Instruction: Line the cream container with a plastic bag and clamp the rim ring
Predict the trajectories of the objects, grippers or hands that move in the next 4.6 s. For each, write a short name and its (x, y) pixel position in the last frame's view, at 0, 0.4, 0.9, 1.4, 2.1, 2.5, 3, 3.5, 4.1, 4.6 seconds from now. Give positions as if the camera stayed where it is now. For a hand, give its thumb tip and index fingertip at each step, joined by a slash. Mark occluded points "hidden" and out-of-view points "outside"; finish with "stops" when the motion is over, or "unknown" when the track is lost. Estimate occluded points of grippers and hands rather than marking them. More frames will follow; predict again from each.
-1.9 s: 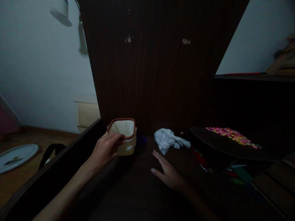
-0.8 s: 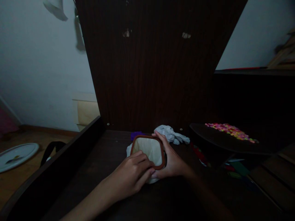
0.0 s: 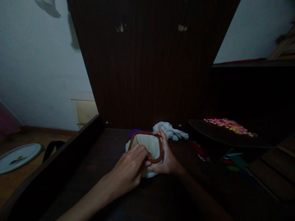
red-brown rim ring: (146, 147) (146, 143) (147, 139) (149, 138) (151, 132) (127, 110) (110, 130) (112, 135) stops
white plastic bag: (147, 152) (148, 154) (149, 156) (150, 155) (151, 156) (144, 155) (145, 156) (145, 156) (145, 157) (145, 150)
left hand: (146, 163)/(151, 165) (146, 154)/(151, 155) (143, 152)/(155, 145) (150, 149)/(154, 149) (152, 139)/(156, 137) (126, 117)/(126, 116) (109, 140)/(113, 138) (116, 143)/(118, 142) (128, 172)/(132, 166) (129, 171)/(131, 153)
right hand: (148, 168)/(160, 128) (148, 169)/(161, 127) (151, 166)/(161, 127) (157, 163)/(163, 127) (159, 164)/(162, 128) (158, 165)/(161, 129) (164, 172)/(161, 134) (163, 163)/(162, 163) (166, 180)/(164, 180) (156, 168)/(158, 155)

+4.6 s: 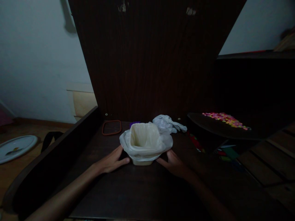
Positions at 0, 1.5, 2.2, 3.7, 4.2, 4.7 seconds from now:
white plastic bag: (146, 141) (145, 136) (144, 124) (165, 120) (139, 109) (144, 103)
left hand: (129, 160)/(131, 144) (125, 140)/(115, 125) (141, 112)/(138, 105) (159, 125)/(168, 104) (147, 110)/(143, 97) (154, 120)/(159, 106)

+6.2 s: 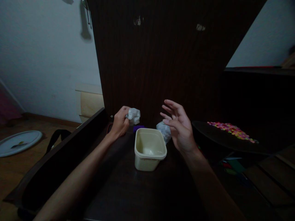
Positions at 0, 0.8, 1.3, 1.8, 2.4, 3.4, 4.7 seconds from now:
red-brown rim ring: (113, 129) (113, 129) (113, 129) (113, 129) (113, 129) (109, 131) (120, 143)
white plastic bag: (133, 116) (112, 131) (117, 120) (132, 124) (131, 121) (129, 123) (129, 123)
white plastic bag: (164, 131) (164, 131) (164, 131) (164, 131) (164, 131) (164, 131) (171, 130)
left hand: (127, 117)/(133, 116) (113, 135)/(111, 135) (117, 123)/(117, 123) (131, 127)/(131, 126) (128, 126)/(128, 127) (113, 139)/(115, 138) (149, 122)/(149, 120)
right hand: (164, 120)/(168, 103) (187, 131)/(187, 131) (177, 141)/(177, 142) (165, 151)/(164, 153) (166, 152)/(164, 154) (174, 138)/(172, 136) (175, 124)/(174, 121)

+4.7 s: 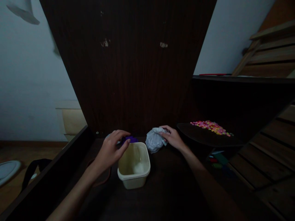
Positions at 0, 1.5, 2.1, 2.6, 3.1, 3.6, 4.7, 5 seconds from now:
white plastic bag: (156, 139) (162, 155) (161, 156) (167, 159) (169, 163) (162, 147) (162, 151) (159, 148)
left hand: (130, 139)/(131, 136) (163, 137)/(164, 139) (163, 139)/(170, 137) (167, 140)/(164, 142) (165, 145)/(172, 146) (164, 131)/(164, 133) (163, 134)/(164, 137) (161, 133)/(163, 134)
right hand: (159, 133)/(159, 129) (164, 145)/(166, 144) (165, 148)/(167, 149) (172, 151)/(172, 151) (176, 148)/(175, 149) (174, 150)/(175, 151) (166, 149)/(168, 145) (168, 147)/(171, 149)

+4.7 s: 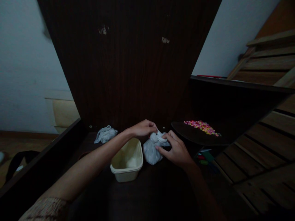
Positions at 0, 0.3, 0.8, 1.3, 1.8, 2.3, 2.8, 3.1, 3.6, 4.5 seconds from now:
white plastic bag: (154, 147) (152, 144) (159, 145) (155, 151) (157, 141) (170, 135) (155, 143) (162, 135) (155, 121) (123, 113)
left hand: (157, 132)/(158, 134) (156, 130)/(157, 131) (158, 130)/(157, 132) (162, 134)/(158, 137) (149, 111)/(147, 117) (151, 119)/(146, 122) (166, 129)/(168, 127) (159, 114)/(158, 117) (140, 85)/(139, 89) (83, 61)/(81, 67)
right hand: (158, 145)/(161, 142) (161, 144)/(164, 146) (173, 139)/(172, 143) (164, 135)/(169, 143) (167, 139)/(174, 145) (179, 130)/(184, 134) (171, 133)/(172, 136) (173, 128)/(179, 135) (160, 117)/(173, 113) (133, 125)/(138, 134)

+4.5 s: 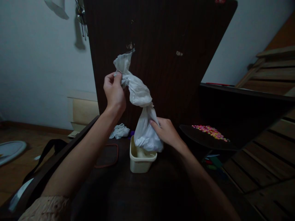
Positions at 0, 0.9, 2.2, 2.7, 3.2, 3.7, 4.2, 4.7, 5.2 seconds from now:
white plastic bag: (144, 110) (143, 128) (143, 125) (145, 128) (137, 126) (141, 123) (135, 127) (135, 123) (142, 123)
left hand: (119, 70)/(116, 74) (142, 97)/(138, 96) (148, 117)/(145, 102) (137, 109)/(128, 92) (132, 91)/(131, 99) (138, 104)/(132, 92) (128, 103)/(128, 95) (124, 100)/(126, 93) (109, 104)/(112, 96)
right hand: (150, 121)/(154, 129) (141, 135)/(143, 129) (147, 122)/(149, 119) (146, 122)/(145, 119) (141, 121)/(142, 117) (152, 110)/(148, 111) (153, 113)/(158, 111) (148, 118)/(154, 128) (170, 117)/(172, 122)

